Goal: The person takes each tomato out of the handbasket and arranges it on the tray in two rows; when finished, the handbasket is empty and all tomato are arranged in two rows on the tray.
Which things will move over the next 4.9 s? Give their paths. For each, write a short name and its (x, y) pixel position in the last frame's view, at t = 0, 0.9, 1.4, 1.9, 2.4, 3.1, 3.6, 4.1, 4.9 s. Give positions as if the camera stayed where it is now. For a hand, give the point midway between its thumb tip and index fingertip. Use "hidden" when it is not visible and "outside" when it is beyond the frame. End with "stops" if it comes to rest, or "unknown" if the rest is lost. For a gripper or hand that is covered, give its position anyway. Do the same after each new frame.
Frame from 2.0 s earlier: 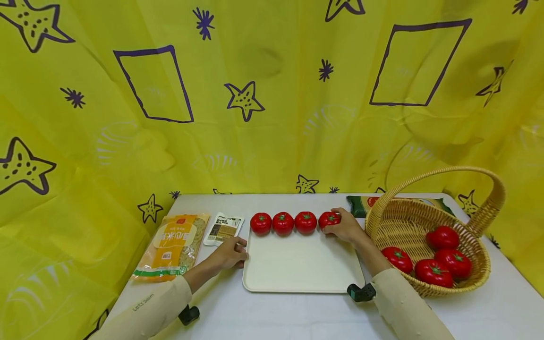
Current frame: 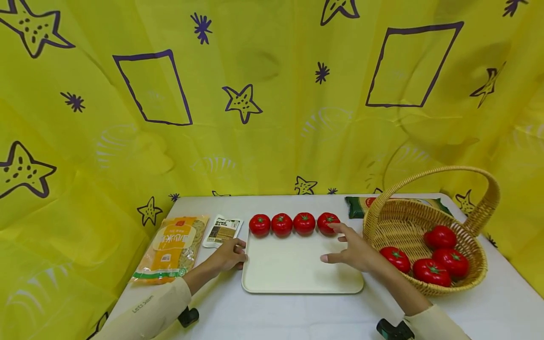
right hand: (329, 242) (384, 254) (397, 233) (392, 227) (390, 239) (389, 249) (390, 243) (393, 250) (393, 253)

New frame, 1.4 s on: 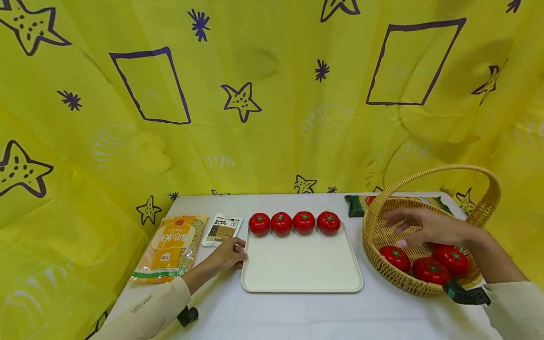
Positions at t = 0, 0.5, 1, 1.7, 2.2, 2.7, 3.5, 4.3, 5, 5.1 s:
right hand: (397, 232) (392, 226) (390, 238) (389, 248) (390, 242) (393, 249) (393, 252) (396, 255) (395, 252) (395, 250)

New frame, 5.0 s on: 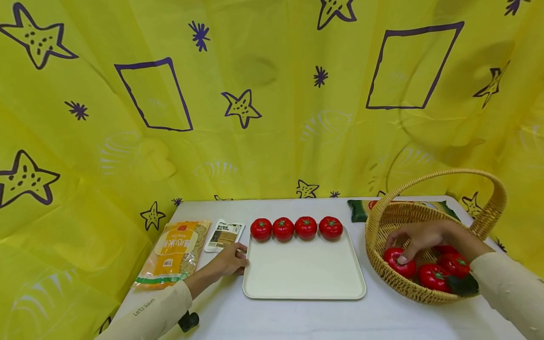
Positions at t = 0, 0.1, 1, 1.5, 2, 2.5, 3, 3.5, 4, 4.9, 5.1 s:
red tomato: (400, 263) (399, 260) (404, 246) (406, 247) (408, 257) (405, 275) (388, 283) (370, 287) (345, 284) (311, 262) (306, 258)
right hand: (399, 258) (398, 255) (406, 238) (405, 239) (407, 250) (402, 271) (389, 281) (371, 288) (346, 286) (308, 262) (304, 262)

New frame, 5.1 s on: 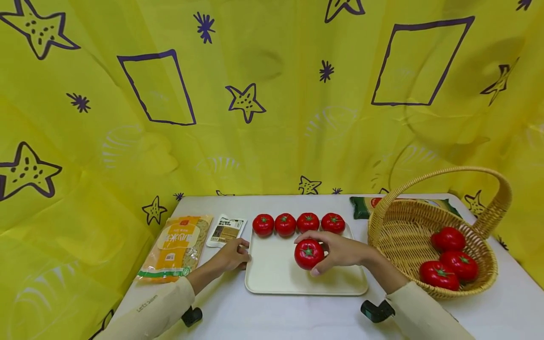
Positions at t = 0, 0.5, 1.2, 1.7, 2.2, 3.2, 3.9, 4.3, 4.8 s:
red tomato: (309, 254) (298, 249) (283, 245) (275, 245) (270, 248) (262, 249) stops
right hand: (307, 258) (298, 255) (281, 247) (274, 246) (269, 248) (264, 250) (265, 248) (265, 248) (272, 250)

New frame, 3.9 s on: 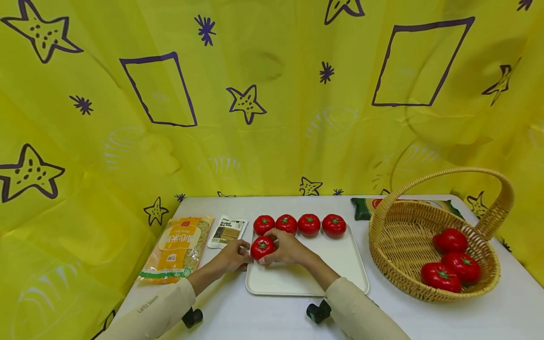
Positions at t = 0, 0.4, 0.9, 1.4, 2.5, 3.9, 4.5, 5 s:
right hand: (266, 249) (266, 249) (273, 251) (283, 251) (339, 249) (444, 223) (448, 227) (441, 228)

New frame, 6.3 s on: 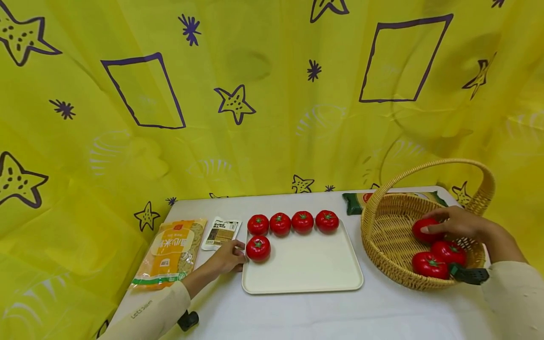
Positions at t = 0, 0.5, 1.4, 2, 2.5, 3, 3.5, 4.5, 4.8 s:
red tomato: (428, 230) (425, 225) (424, 219) (418, 214) (417, 216) (414, 222) (408, 228) (375, 257) (367, 258)
right hand: (429, 225) (428, 220) (429, 217) (426, 209) (422, 211) (418, 219) (413, 224) (377, 255) (368, 258)

